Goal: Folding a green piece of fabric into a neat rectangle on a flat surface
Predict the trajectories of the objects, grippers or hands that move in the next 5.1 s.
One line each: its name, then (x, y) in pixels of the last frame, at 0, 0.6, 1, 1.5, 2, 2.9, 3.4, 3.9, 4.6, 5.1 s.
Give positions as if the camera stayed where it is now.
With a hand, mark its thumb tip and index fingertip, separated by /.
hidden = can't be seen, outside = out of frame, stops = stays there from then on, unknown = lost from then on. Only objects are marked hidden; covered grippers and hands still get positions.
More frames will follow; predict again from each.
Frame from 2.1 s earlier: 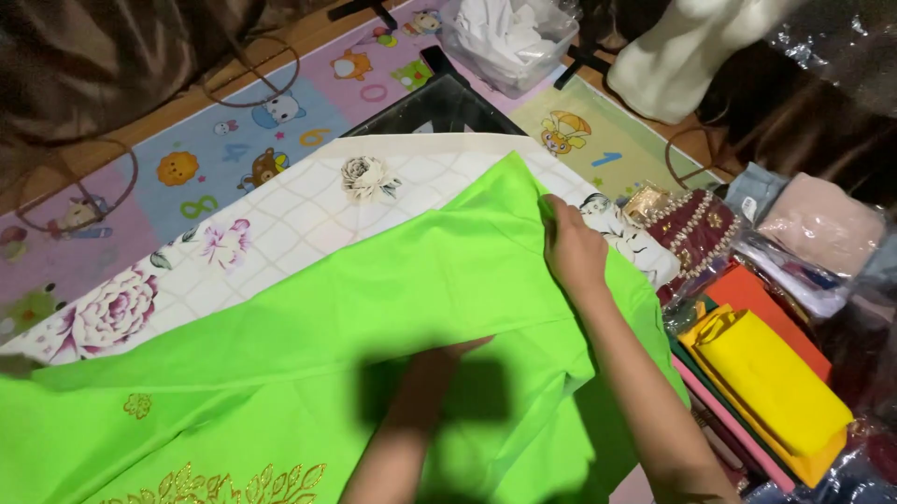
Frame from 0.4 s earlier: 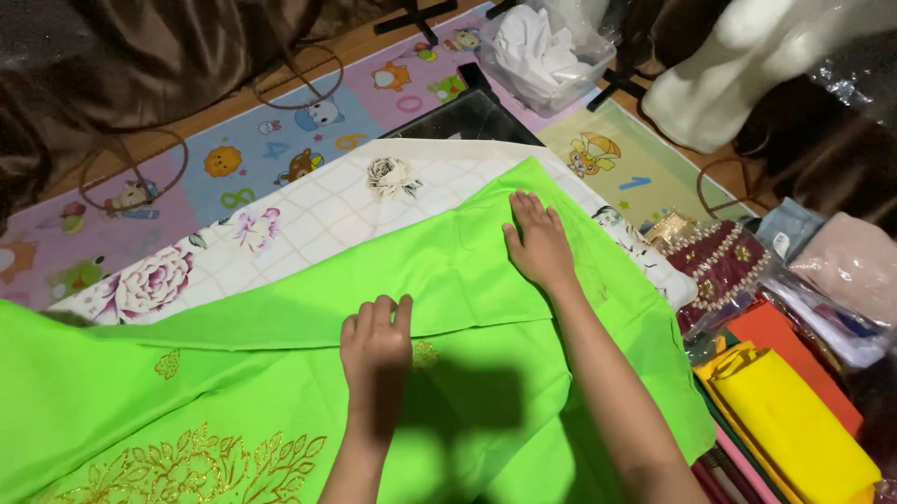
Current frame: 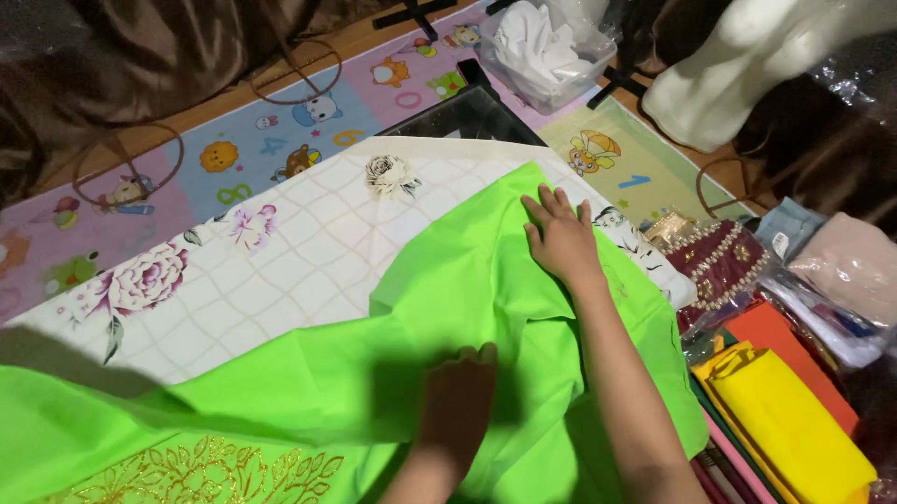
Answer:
green fabric with gold embroidery: (371, 406) (373, 401) (360, 391) (354, 392) (360, 386) (347, 399) (321, 394) (321, 387) (317, 371) (304, 379)
left hand: (471, 365)/(471, 360) (501, 270)/(500, 249) (429, 230)/(404, 222) (401, 238)/(389, 235) (416, 238)/(398, 240) (414, 341)/(409, 329) (333, 205)/(324, 205) (372, 274)/(357, 283) (397, 305)/(384, 306) (369, 300)/(354, 295)
right hand: (527, 227)/(527, 195) (493, 243)/(496, 210) (515, 226)/(527, 199) (525, 186)/(539, 172) (529, 163)/(538, 168) (531, 176)/(549, 184) (508, 201)/(552, 218) (525, 156)/(510, 157) (528, 184)/(542, 166) (514, 163)/(524, 164)

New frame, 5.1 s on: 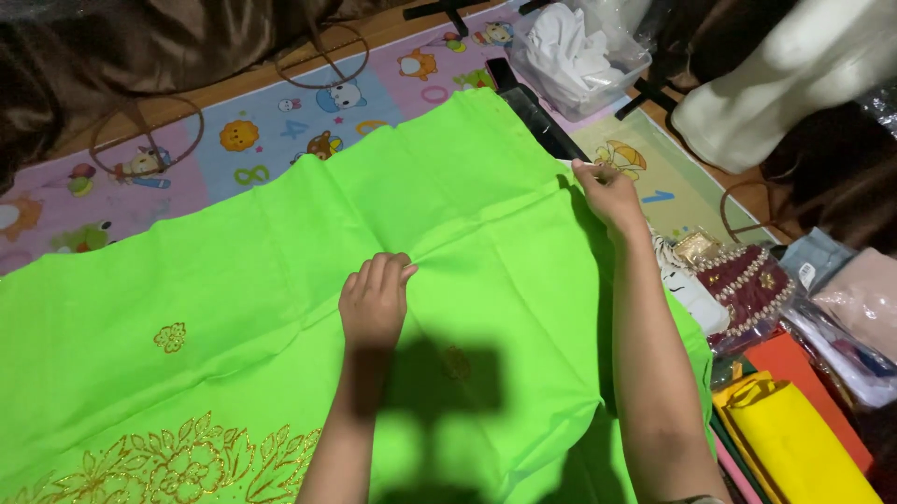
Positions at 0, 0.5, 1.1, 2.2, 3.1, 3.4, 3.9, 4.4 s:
green fabric with gold embroidery: (336, 333) (339, 328) (339, 333) (359, 346) (372, 357) (375, 354) (390, 376) (390, 370)
left hand: (417, 267)/(402, 260) (420, 269)/(406, 267) (428, 274)/(405, 291) (519, 214)/(532, 205) (573, 291)/(579, 279) (521, 312)/(521, 311) (596, 335)/(581, 311) (547, 262)/(543, 234)
right hand: (577, 164)/(585, 168) (530, 202)/(524, 189) (551, 146)/(561, 146) (602, 215)/(589, 190) (631, 222)/(618, 232) (623, 203)/(611, 215) (660, 206)/(668, 204) (564, 222)/(558, 198)

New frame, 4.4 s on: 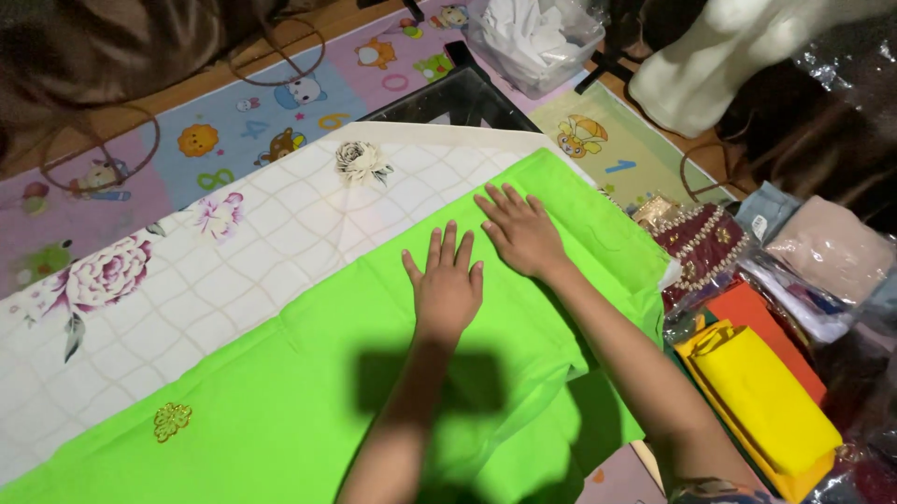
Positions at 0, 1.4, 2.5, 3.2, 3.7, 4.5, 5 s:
green fabric with gold embroidery: (336, 406) (302, 463) (307, 469) outside outside outside outside
left hand: (477, 263)/(469, 234) (431, 266)/(410, 233) (456, 320)/(432, 284) (386, 360)/(366, 321) (373, 368)/(351, 331) (379, 353)/(350, 320) (255, 391)/(224, 366)
right hand: (487, 220)/(478, 196) (452, 233)/(442, 206) (471, 233)/(474, 204) (453, 309)/(443, 273) (370, 331)/(354, 299) (339, 336)/(323, 310) (335, 345)/(321, 311)

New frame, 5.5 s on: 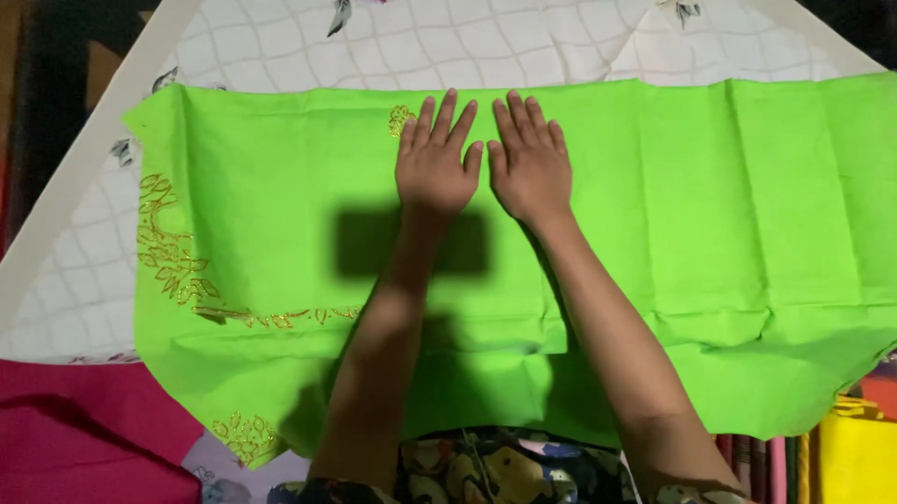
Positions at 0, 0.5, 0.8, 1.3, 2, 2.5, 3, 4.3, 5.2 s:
green fabric with gold embroidery: (498, 245) (498, 245) (498, 245) (498, 245) (498, 245) (498, 245) (498, 245) (500, 263) (508, 270)
left hand: (471, 148)/(464, 104) (446, 144)/(435, 102) (424, 143)/(429, 107) (377, 148)/(363, 106) (340, 160)/(334, 122) (319, 154)/(311, 116) (316, 153)/(308, 112) (182, 175)/(192, 205) (182, 171)/(145, 140)
right hand: (493, 146)/(498, 106) (476, 137)/(480, 92) (450, 153)/(452, 108) (403, 147)/(401, 107) (353, 163)/(337, 112) (360, 185)/(375, 136) (412, 200)/(432, 157) (283, 189)/(278, 140) (242, 179)/(231, 135)

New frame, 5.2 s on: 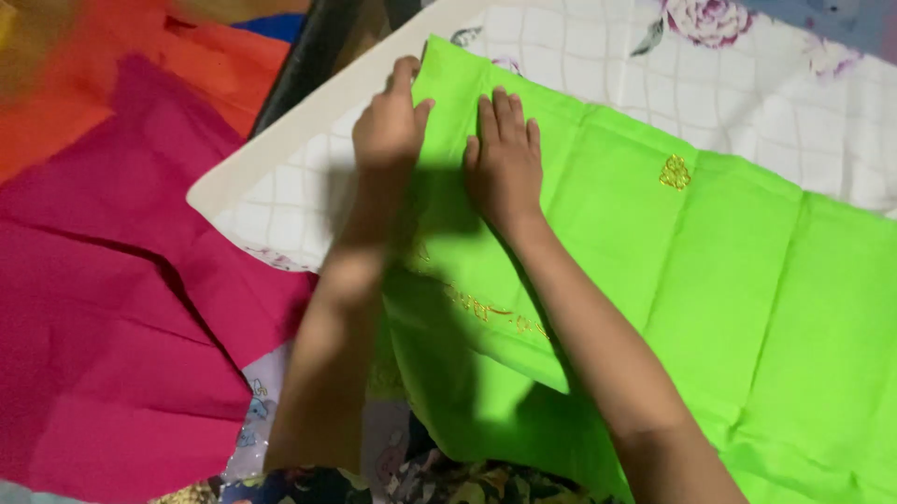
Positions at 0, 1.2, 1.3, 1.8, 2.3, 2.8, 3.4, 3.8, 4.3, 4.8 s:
green fabric with gold embroidery: (687, 329) (681, 316) (682, 312) (708, 337) stops
left hand: (427, 113)/(416, 76) (460, 211)/(428, 163) (450, 209)/(424, 167) (470, 210)/(428, 154) (470, 215)/(426, 160) (464, 209)/(432, 160) (449, 222)/(447, 178) (531, 203)/(537, 152) (524, 200)/(534, 157) (524, 197)/(535, 155)
right hand: (479, 141)/(492, 99) (437, 168)/(439, 124) (418, 184)/(404, 156) (452, 142)/(467, 95) (512, 194)/(541, 150) (560, 257)/(579, 214) (571, 254)/(592, 213) (536, 204)/(546, 157) (634, 252)/(668, 218) (628, 262)/(647, 220)

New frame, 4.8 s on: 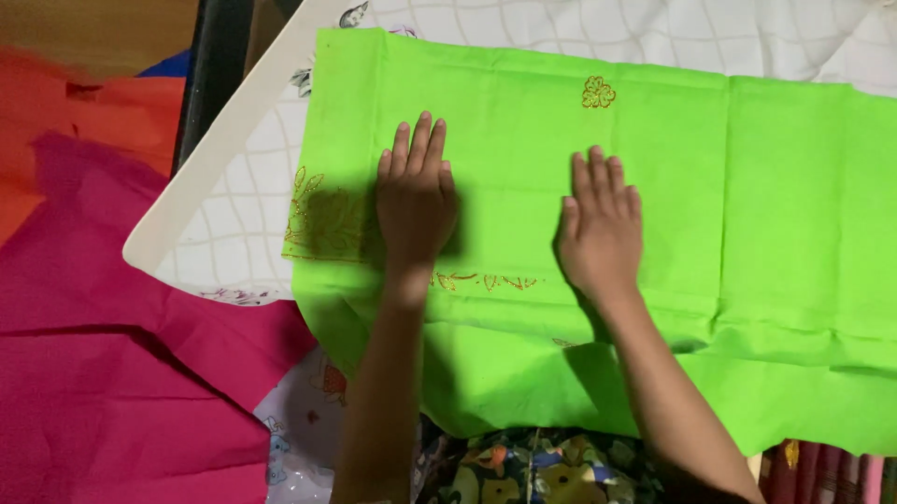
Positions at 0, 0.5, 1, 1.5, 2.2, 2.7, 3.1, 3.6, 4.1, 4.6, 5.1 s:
left hand: (445, 168)/(443, 122) (444, 166)/(440, 120) (438, 150)/(422, 105) (373, 84)/(366, 51) (427, 175)/(419, 130) (511, 199)/(520, 146) (551, 210)/(546, 158) (603, 223)/(608, 174) (613, 225)/(624, 175) (722, 241)/(764, 199) (722, 244)/(757, 200)
right hand: (558, 204)/(567, 160) (467, 193)/(466, 147) (442, 152)/(440, 99) (444, 154)/(451, 107) (510, 162)/(518, 116) (562, 189)/(574, 143) (619, 210)/(629, 166) (606, 229)/(625, 181) (818, 245)/(855, 211) (779, 232)/(800, 191) (851, 185)/(867, 150)

